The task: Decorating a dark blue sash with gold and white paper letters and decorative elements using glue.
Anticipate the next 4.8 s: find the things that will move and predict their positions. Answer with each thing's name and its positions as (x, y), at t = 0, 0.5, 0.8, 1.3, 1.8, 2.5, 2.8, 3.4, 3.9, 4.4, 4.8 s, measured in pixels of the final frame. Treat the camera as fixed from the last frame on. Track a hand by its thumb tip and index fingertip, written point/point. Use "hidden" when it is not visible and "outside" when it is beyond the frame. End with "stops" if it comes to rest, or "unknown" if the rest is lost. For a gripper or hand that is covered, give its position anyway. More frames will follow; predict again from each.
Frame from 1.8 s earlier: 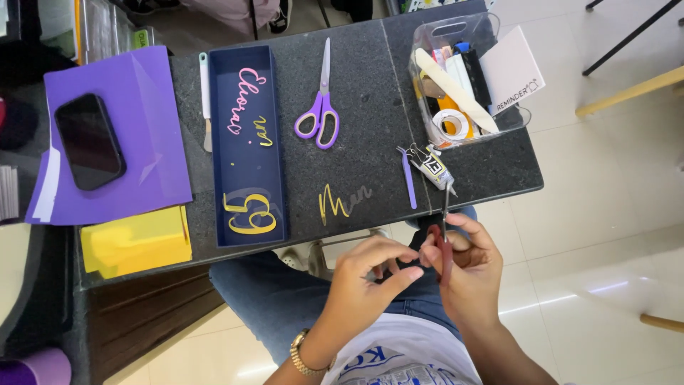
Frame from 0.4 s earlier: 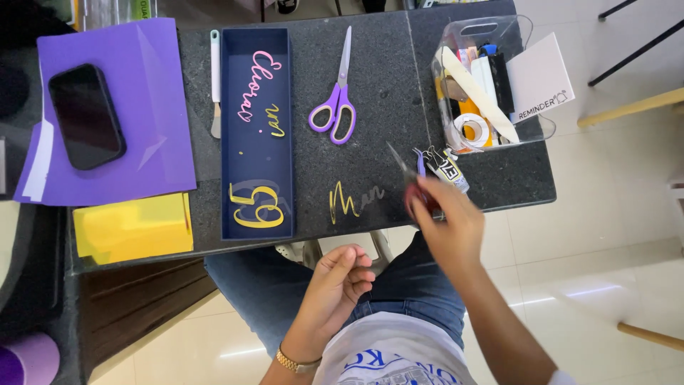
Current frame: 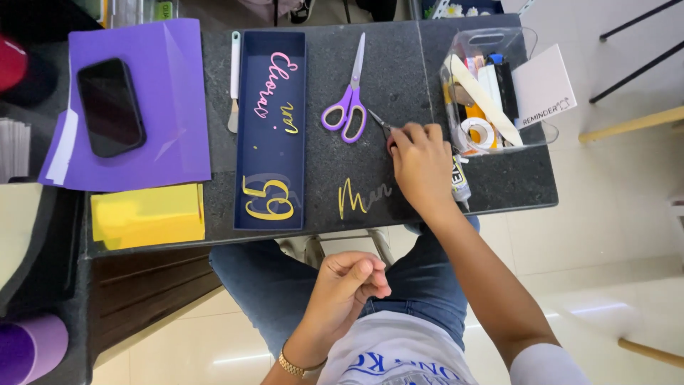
glue tube with binder clip: (458, 180) (458, 180) (458, 180) (458, 180) (448, 174) (562, 295) (555, 302) (550, 299) (546, 299) stops
thin clear plastic strip: hidden (391, 268) (404, 253) hidden hidden (446, 278) stops
left hand: (371, 262)/(382, 269) (390, 261)/(400, 263) (396, 257)/(400, 254) (394, 244)/(397, 246) (390, 236)/(394, 244) (429, 289)/(423, 300) (434, 295)/(425, 309) stops
right hand: (393, 148)/(392, 143) (394, 254)/(395, 258) (413, 245)/(411, 249) (455, 209)/(451, 212) (444, 184)/(459, 176) (566, 293)/(574, 279) (553, 297)/(553, 277) (551, 293)/(551, 274) (546, 292)/(544, 276) (546, 295)/(545, 275) (541, 294)/(542, 276)

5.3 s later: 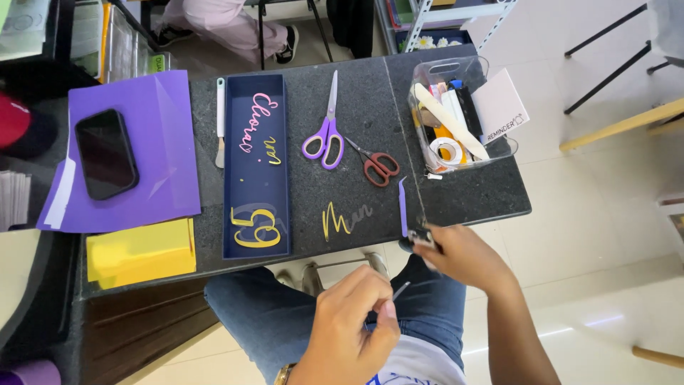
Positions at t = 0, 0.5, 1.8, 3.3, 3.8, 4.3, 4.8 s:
glue tube with binder clip: (424, 240) (424, 185) stops
gold M cutout on clear lettering: (342, 219) (342, 219) (339, 229) (365, 263) (378, 274) stops
thin clear plastic strip: (400, 290) hidden hidden (365, 277) (369, 291) stops
left hand: (389, 301)/(382, 314) (362, 277)/(366, 287) (354, 256)/(348, 237) (350, 274)/(356, 265) (363, 285)/(366, 272) stops
right hand: (416, 244)/(427, 245) (419, 191)/(435, 192) (433, 251)/(428, 252) (386, 264)/(379, 268) (389, 274)/(396, 278) (388, 275)/(387, 278) (387, 276)/(386, 278)

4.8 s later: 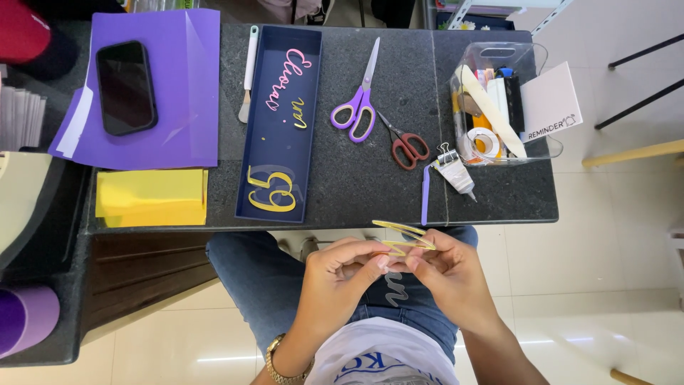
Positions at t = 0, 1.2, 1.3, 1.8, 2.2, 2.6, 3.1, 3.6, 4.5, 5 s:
right hand: (406, 257)/(403, 259) (407, 258)/(409, 263) (410, 260)/(409, 259) (411, 261)/(402, 244) (396, 259)/(394, 241) (394, 257)/(391, 246) (395, 256)/(391, 248) (395, 256)/(390, 247) (395, 256)/(391, 251) (415, 251)/(398, 237)

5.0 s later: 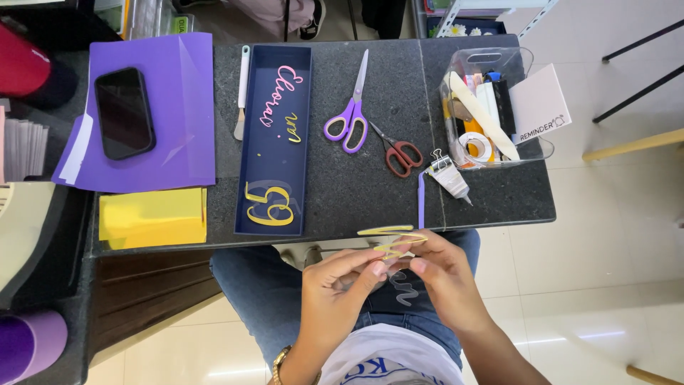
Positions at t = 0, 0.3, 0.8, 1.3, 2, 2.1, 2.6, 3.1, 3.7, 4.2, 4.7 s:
gold M cutout on clear lettering: (398, 251) (395, 250) (384, 245) (361, 232) (354, 274) (377, 294) (403, 312) (404, 314) (388, 305) (328, 281) (292, 241)
thin clear plastic strip: hidden hidden hidden hidden hidden hidden (406, 300) (407, 304) (384, 286) hidden hidden
left hand: (381, 266)/(385, 253) (381, 266)/(383, 252) (373, 266)/(374, 252) (362, 257)/(360, 242) (349, 259)/(346, 256) (355, 277)/(353, 271) (381, 291)/(378, 315) (377, 293)/(375, 323) (361, 279)/(352, 296) (323, 262)/(312, 264) (301, 240)/(296, 240)
right hand: (411, 260)/(395, 247) (421, 250)/(408, 252) (538, 216)/(532, 220) outside/(683, 278) (565, 225)/(560, 238) (572, 230)/(567, 242) (595, 234)/(582, 269) (568, 240)/(555, 240) (581, 229)/(569, 251) (591, 228)/(581, 259) (584, 216)/(567, 257)

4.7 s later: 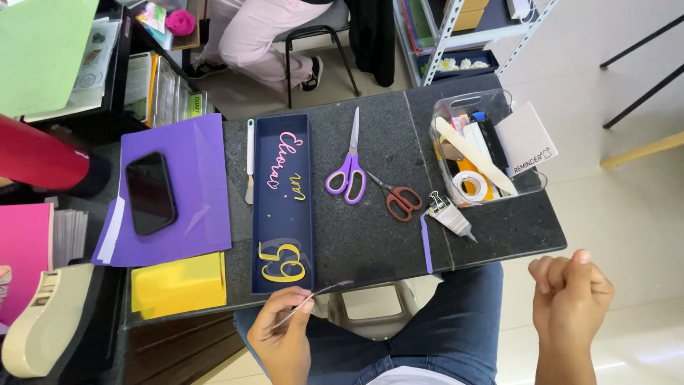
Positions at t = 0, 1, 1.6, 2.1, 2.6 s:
gold M cutout on clear lettering: (302, 302) (306, 301) (351, 275) (410, 308) (412, 335)
purple tweezers: (426, 244) (429, 248) (480, 243) (546, 274) outside
left hand: (311, 299)/(307, 300) (316, 303)/(308, 296) (360, 294)/(353, 296) (404, 325)/(392, 326) (413, 343)/(401, 352)
right hand: (583, 251)/(575, 294) (430, 244)/(427, 246) (461, 249)/(467, 234) (510, 290)/(523, 258) outside/(461, 371)

